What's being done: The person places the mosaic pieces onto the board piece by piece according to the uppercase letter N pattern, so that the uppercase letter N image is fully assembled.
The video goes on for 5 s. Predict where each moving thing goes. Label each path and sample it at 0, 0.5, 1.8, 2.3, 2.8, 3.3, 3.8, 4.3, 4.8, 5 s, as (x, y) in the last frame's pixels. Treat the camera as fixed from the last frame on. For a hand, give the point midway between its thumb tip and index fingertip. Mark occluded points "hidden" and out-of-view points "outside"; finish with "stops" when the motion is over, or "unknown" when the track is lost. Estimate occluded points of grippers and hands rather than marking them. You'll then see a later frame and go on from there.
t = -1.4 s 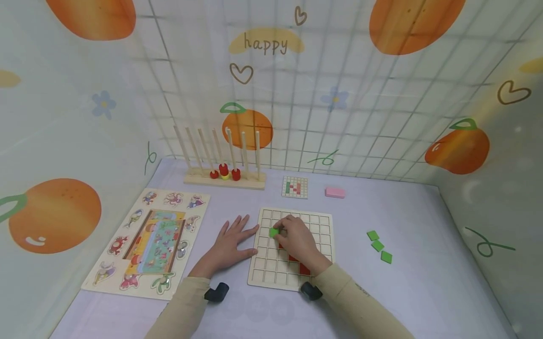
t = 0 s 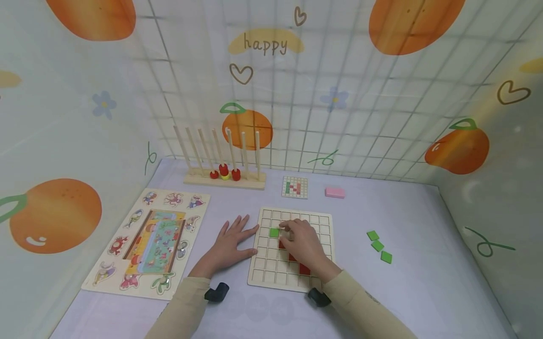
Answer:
green square mosaic tile: (377, 246) (377, 246) hidden (377, 244) (375, 244) (357, 242) (348, 239) stops
right hand: (279, 231) (290, 235) (349, 239) (369, 241) (373, 244) (356, 241) (346, 238) stops

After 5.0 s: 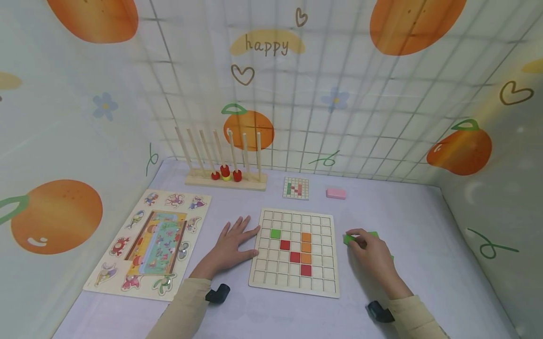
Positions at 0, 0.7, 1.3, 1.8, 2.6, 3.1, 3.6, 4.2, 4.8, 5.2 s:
green square mosaic tile: (348, 239) (341, 239) (323, 237) (304, 239) (283, 241) (276, 243) stops
right hand: (347, 237) (341, 235) (322, 235) (303, 237) (282, 241) (274, 242) stops

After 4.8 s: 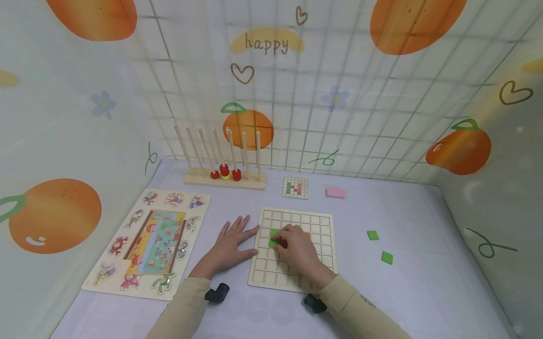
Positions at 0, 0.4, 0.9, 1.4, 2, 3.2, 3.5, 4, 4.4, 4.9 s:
green square mosaic tile: (372, 235) (372, 235) (372, 235) (372, 235) (372, 235) (371, 234) (362, 237) (350, 240) stops
right hand: (271, 243) (273, 242) (286, 243) (306, 244) (340, 239) (369, 234) (360, 237) (349, 241) stops

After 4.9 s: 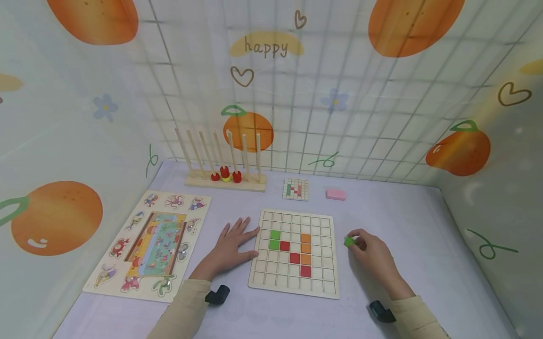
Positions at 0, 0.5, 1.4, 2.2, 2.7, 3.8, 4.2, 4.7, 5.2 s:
green square mosaic tile: (349, 242) (348, 242) (337, 240) (313, 244) (293, 249) (272, 256) stops
right hand: (347, 241) (348, 240) (337, 237) (311, 242) (292, 247) (270, 255) stops

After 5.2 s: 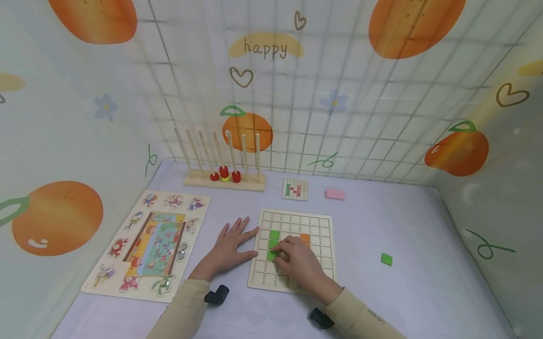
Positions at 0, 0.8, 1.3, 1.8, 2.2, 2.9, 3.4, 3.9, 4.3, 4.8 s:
green square mosaic tile: (386, 259) (386, 259) (386, 259) (386, 259) (386, 258) (386, 257) (365, 252) (351, 247) stops
right hand: (271, 255) (292, 253) (313, 250) (339, 250) (361, 251) (383, 257) (362, 252) (350, 248) stops

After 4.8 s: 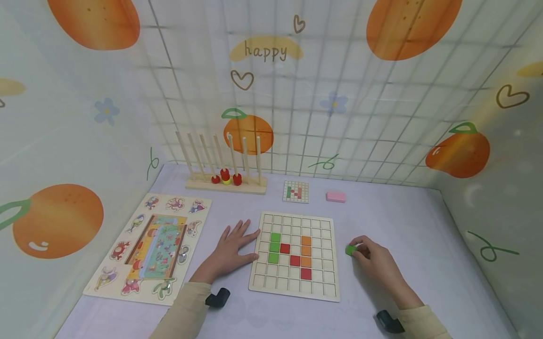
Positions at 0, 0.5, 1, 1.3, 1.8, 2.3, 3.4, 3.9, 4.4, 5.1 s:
green square mosaic tile: (350, 250) (345, 250) (338, 251) (329, 253) (312, 258) (297, 261) (272, 269) stops
right hand: (350, 249) (347, 248) (338, 248) (330, 251) (313, 257) (296, 260) (270, 268) stops

